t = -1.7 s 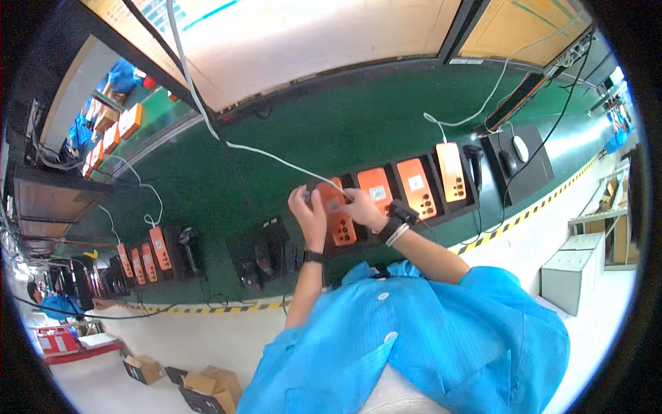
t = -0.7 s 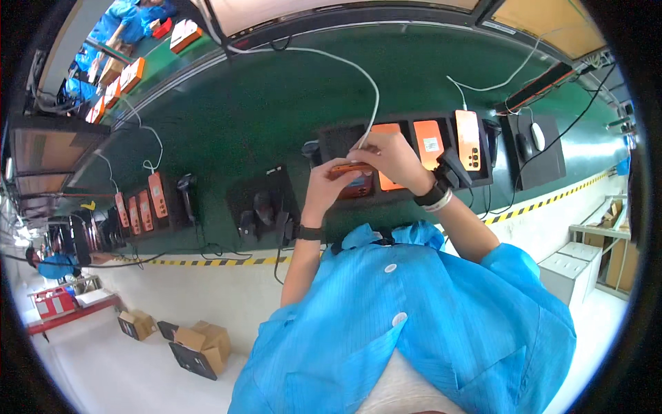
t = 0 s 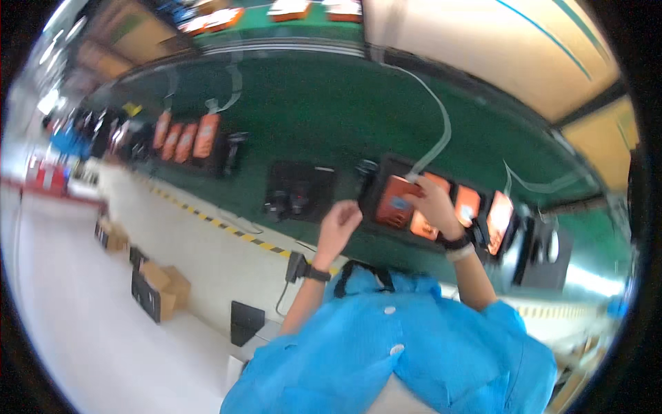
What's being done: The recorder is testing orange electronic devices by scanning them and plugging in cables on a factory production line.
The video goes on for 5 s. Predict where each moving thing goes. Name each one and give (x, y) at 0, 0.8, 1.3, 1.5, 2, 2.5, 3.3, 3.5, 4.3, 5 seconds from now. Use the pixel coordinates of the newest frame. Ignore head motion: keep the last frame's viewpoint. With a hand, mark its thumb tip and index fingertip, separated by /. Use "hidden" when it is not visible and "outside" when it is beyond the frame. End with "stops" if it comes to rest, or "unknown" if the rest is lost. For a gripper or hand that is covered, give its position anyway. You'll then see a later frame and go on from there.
orange phone: (397, 202) (398, 184) stops
orange phone: (206, 136) (206, 136) (206, 136) (220, 138) (198, 145) stops
white USB cable: (432, 95) (330, 121) hidden hidden hidden hidden hidden hidden hidden hidden
white USB cable: (236, 85) (236, 85) (236, 85) (243, 108) (217, 112) (279, 140) (202, 102) (202, 100) (232, 102) (172, 104)
black barcode scanner: (235, 148) (235, 148) (235, 148) (235, 148) (235, 148) (261, 157) (189, 149) (188, 146) (223, 141) (216, 145)
left hand: (358, 217)/(354, 208) (230, 282)/(230, 277) (188, 265)/(193, 263) (172, 234)/(177, 233) (188, 144)/(189, 134) (200, 146)/(201, 123) (202, 144)/(202, 123) (203, 144)/(203, 123) (207, 151)/(210, 150) (180, 143)/(186, 140)
right hand: (405, 196)/(409, 180) (188, 284)/(191, 279) (219, 121)/(230, 119) (233, 110)/(245, 115) (222, 117)/(228, 120) (257, 167)/(270, 169) (189, 164)/(195, 157) (189, 163)/(197, 154) (223, 145)/(228, 146) (176, 135)/(181, 136)

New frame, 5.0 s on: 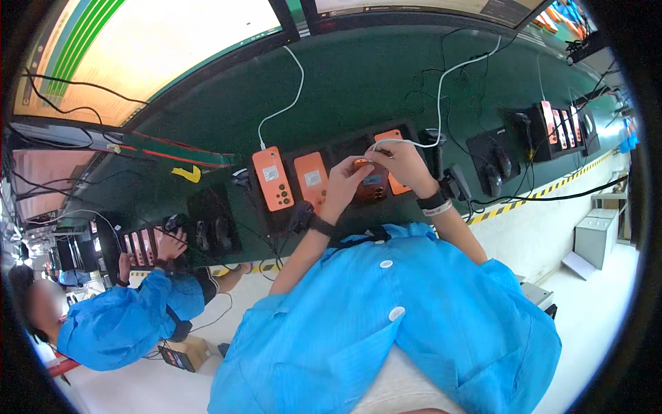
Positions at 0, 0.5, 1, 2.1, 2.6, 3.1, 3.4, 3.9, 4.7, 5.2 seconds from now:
orange phone: (312, 180) (312, 180) (312, 180) (312, 180) (312, 180) (312, 180) (312, 180) (312, 180) (329, 196) (328, 195)
orange phone: (370, 180) (368, 177) (360, 154) stops
white USB cable: (295, 101) (295, 101) (295, 101) (323, 96) (331, 99) (338, 106) (359, 103) (383, 101) (352, 105) (357, 102)
white USB cable: (440, 93) (438, 96) (410, 93) stops
black barcode scanner: (243, 182) (243, 182) (243, 182) (239, 194) (294, 201) (302, 194) (251, 183) (255, 181) (249, 185) (249, 185)
left hand: (370, 168)/(370, 160) (370, 170)/(370, 163) (289, 185)/(290, 180) (251, 202)/(254, 201) (305, 209)/(308, 212) (314, 202)/(315, 206) (265, 189)/(256, 192) (262, 184)/(249, 179) (330, 190)/(331, 181) (329, 191)/(331, 182)
right hand: (372, 156)/(373, 155) (371, 159)/(371, 159) (363, 124)/(362, 115) (315, 161)/(320, 147) (319, 178)/(324, 155) (325, 176)/(323, 147) (328, 190)/(337, 169) (340, 179)/(345, 170) (322, 170)/(319, 166) (324, 173)/(322, 169)

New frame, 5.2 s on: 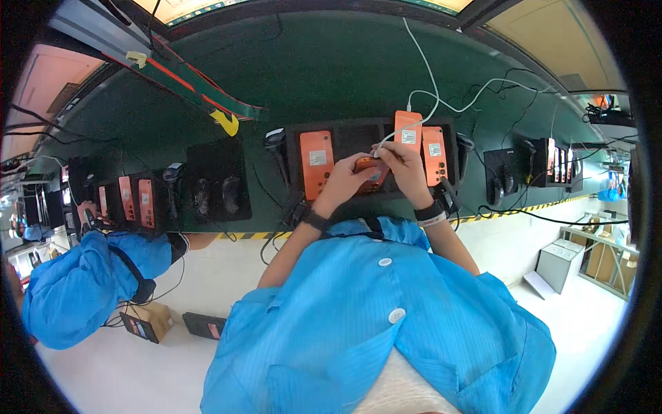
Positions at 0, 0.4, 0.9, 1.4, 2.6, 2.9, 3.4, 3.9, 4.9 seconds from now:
orange phone: (369, 174) (366, 171) (361, 150) (352, 153) stops
white USB cable: hidden hidden hidden hidden (614, 185) (614, 185) (614, 185) (614, 185) (604, 156)
white USB cable: (435, 95) (433, 92) (397, 66) (350, 61) hidden hidden hidden hidden hidden
left hand: (375, 170)/(376, 161) (373, 171)/(368, 153) (350, 236)/(352, 229) (381, 254)/(377, 250) (520, 220)/(517, 220) (593, 220)/(594, 220) (614, 247)/(614, 245) (619, 221)/(618, 219) (624, 204)/(622, 203)
right hand: (382, 152)/(376, 147) (380, 154)/(376, 149) (367, 125)/(370, 109) (444, 275)/(443, 267) (498, 286)/(492, 286) (540, 247)/(536, 246) (552, 219)/(548, 217) (566, 190)/(563, 187) (563, 144)/(560, 144)

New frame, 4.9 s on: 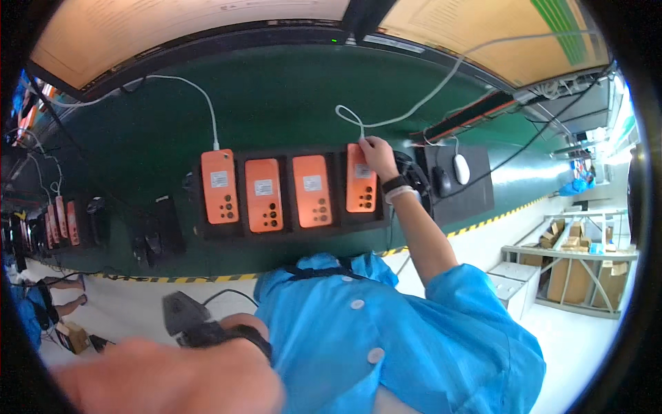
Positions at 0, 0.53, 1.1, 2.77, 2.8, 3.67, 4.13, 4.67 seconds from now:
orange phone: (361, 178) (364, 193) (356, 188) stops
white USB cable: (416, 110) (444, 124) (424, 112) (475, 141) (475, 140) (468, 143) (468, 142) (475, 92)
black barcode scanner: (405, 168) (405, 168) (405, 168) (325, 199) (325, 198) (323, 197) (323, 196) (399, 166)
right hand: (362, 139)/(364, 142) (364, 149)/(361, 154) (361, 140)/(360, 144) (323, 224)/(329, 204) (323, 224)/(329, 204) (323, 223)/(332, 204) (322, 222)/(329, 203) (394, 184)/(403, 178)

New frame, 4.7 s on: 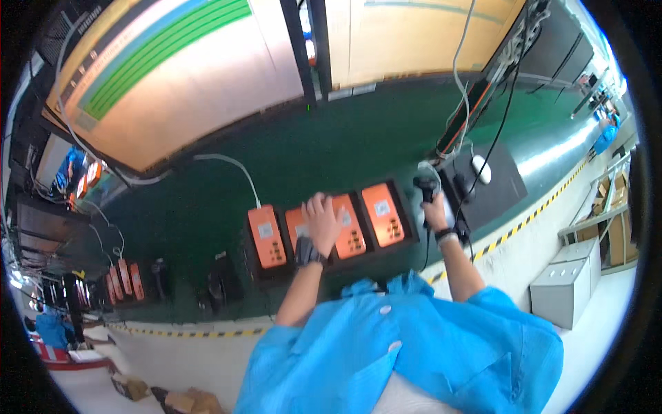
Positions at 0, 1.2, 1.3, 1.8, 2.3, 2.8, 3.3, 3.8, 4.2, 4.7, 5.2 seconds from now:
orange phone: (346, 227) (350, 239) (350, 238) (352, 243) (348, 202) (344, 197) stops
white USB cable: (225, 158) (225, 158) (225, 158) (225, 158) (225, 158) (236, 165) (205, 163) (211, 195) (200, 194) (194, 193) (197, 188)
white USB cable: (462, 93) (416, 200) (409, 201) (415, 164) (372, 108) (372, 124) stops
black barcode scanner: (426, 186) (417, 198) stops
black barcode scanner: (242, 243) (242, 243) (242, 243) (242, 243) (242, 243) (242, 243) (242, 243) (250, 270) (293, 253) (301, 245) (232, 240)
left hand: (343, 208)/(331, 199) (352, 232)/(342, 216) (352, 233)/(340, 216) (353, 236)/(351, 227) (301, 262)/(296, 256) (277, 288)/(262, 285) (248, 260)/(243, 259) (265, 276)/(264, 281) (303, 260)/(300, 258) (312, 254)/(309, 260) (246, 242)/(235, 248)
right hand: (425, 204)/(433, 196) (354, 219)/(351, 216) (353, 220)/(352, 217) (357, 230)/(355, 216) (348, 181)/(349, 167) (264, 202)/(273, 206) (261, 210)/(261, 206) (312, 226)/(313, 207) (310, 225)/(305, 199) (313, 225)/(311, 203) (316, 242)/(324, 229)

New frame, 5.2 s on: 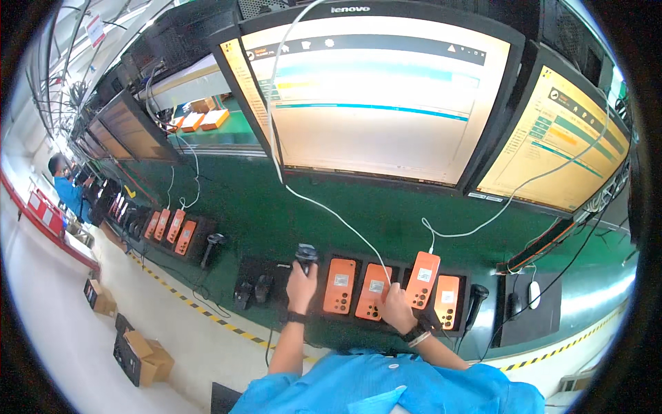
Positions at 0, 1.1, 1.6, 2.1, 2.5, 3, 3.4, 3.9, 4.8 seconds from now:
orange phone: (373, 292) (381, 300) (380, 307) (380, 309) (380, 299) (365, 294) (365, 294) hidden hidden
white USB cable: (313, 202) (331, 225) (384, 212) (311, 241) (321, 223) (333, 235) (333, 235) hidden hidden
white USB cable: (198, 178) (198, 178) (198, 178) (198, 178) (198, 178) (198, 178) (198, 178) (198, 178) (197, 201)
black barcode scanner: (305, 258) (315, 268) (315, 268) (315, 268) (315, 268) (315, 268) hidden hidden hidden
left hand: (317, 266)/(302, 266) (379, 290)/(378, 279) (381, 300)/(380, 290) (381, 299)/(381, 290) (349, 357)/(347, 343) unknown
right hand: (377, 297)/(390, 290) (400, 303)/(403, 301) (390, 291)/(387, 284) (388, 293)/(386, 285) (396, 289)/(392, 274) (328, 316)/(324, 308) (210, 383)/(211, 381) (152, 290)/(154, 287) (191, 207)/(196, 211)

